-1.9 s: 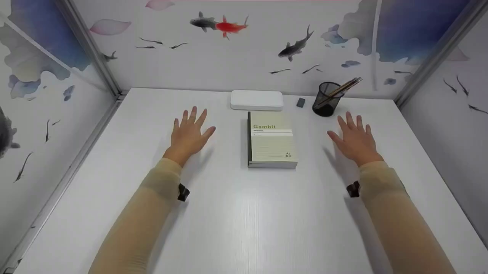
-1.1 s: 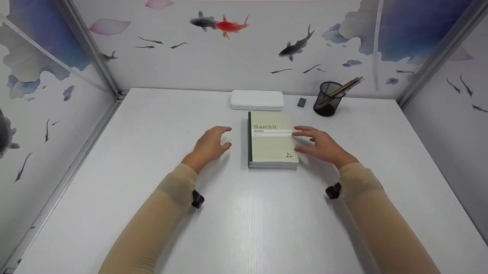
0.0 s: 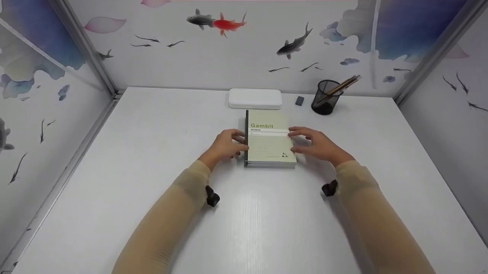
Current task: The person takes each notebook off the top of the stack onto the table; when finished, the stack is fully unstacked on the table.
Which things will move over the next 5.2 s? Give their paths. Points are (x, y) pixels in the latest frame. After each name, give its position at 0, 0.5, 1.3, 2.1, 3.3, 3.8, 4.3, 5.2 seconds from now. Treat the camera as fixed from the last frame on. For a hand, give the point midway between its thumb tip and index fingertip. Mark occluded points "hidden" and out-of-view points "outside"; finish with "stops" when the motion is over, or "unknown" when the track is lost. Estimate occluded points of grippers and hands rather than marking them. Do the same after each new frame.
beige notebook with black spine: (269, 135) (256, 134) (219, 129) (214, 137) stops
green notebook with green spine: hidden (272, 138) (272, 138) (272, 138) (272, 138) (272, 138) (269, 138) (261, 135)
left hand: (250, 142) (238, 139) (202, 135) (199, 143) (241, 145) (253, 143) (251, 144) (244, 139)

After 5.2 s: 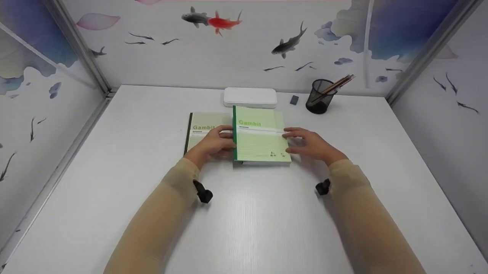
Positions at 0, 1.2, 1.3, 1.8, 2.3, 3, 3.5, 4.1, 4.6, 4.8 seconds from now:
green notebook with green spine: (256, 133) (173, 123) (166, 124) (153, 133) stops
left hand: (239, 138) (157, 129) (149, 131) (135, 137) (140, 144) (163, 139) (212, 136) (248, 144) stops

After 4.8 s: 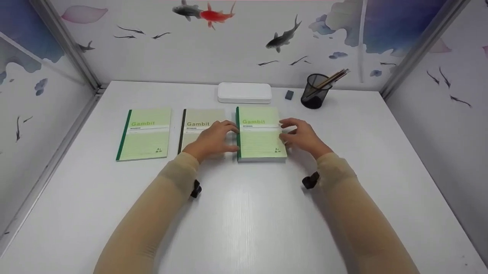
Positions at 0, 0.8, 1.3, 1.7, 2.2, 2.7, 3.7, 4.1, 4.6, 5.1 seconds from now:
green notebook with green spine: (260, 132) (263, 131) (267, 134) (274, 133) (293, 131) (317, 130) (314, 141) stops
right hand: (283, 131) (285, 130) (291, 133) (299, 132) (317, 131) (340, 132) (330, 144) (329, 146) (320, 144) (295, 137)

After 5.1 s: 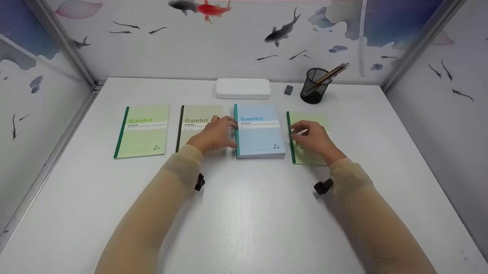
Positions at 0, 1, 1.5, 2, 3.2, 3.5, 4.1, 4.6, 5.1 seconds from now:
blue notebook with teal spine: (258, 129) (258, 129) (259, 129) (261, 128) (279, 127) (294, 130) (331, 128) (361, 136) (367, 138)
right hand: (294, 133) (281, 127) (282, 127) (284, 128) (305, 126) (319, 128) (357, 128) (384, 133) (391, 135)

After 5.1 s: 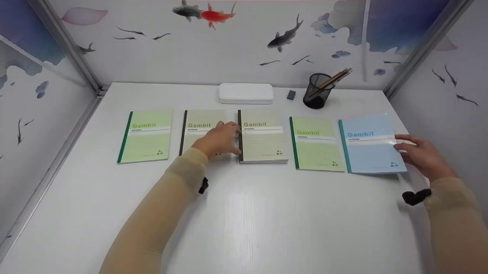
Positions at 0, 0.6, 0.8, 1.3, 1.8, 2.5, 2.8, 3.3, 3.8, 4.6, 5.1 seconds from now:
right hand: (394, 140) (385, 148) (382, 150) (382, 150) (359, 141) (298, 140) (288, 137) (283, 135) (283, 135) (287, 132) (296, 134)

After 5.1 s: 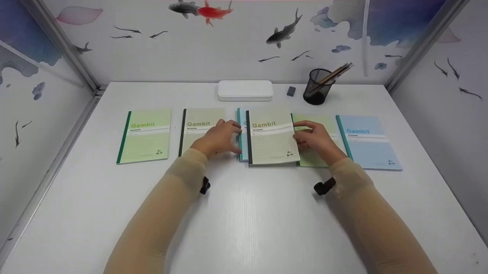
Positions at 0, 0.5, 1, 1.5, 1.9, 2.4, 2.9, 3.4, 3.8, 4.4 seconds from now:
beige notebook with black spine: (271, 135) (274, 145) (275, 163) (271, 182) (272, 195) (270, 203) stops
right hand: (296, 131) (301, 141) (302, 160) (298, 179) (299, 190) (297, 196) (292, 204) (291, 204) (289, 181) (289, 142)

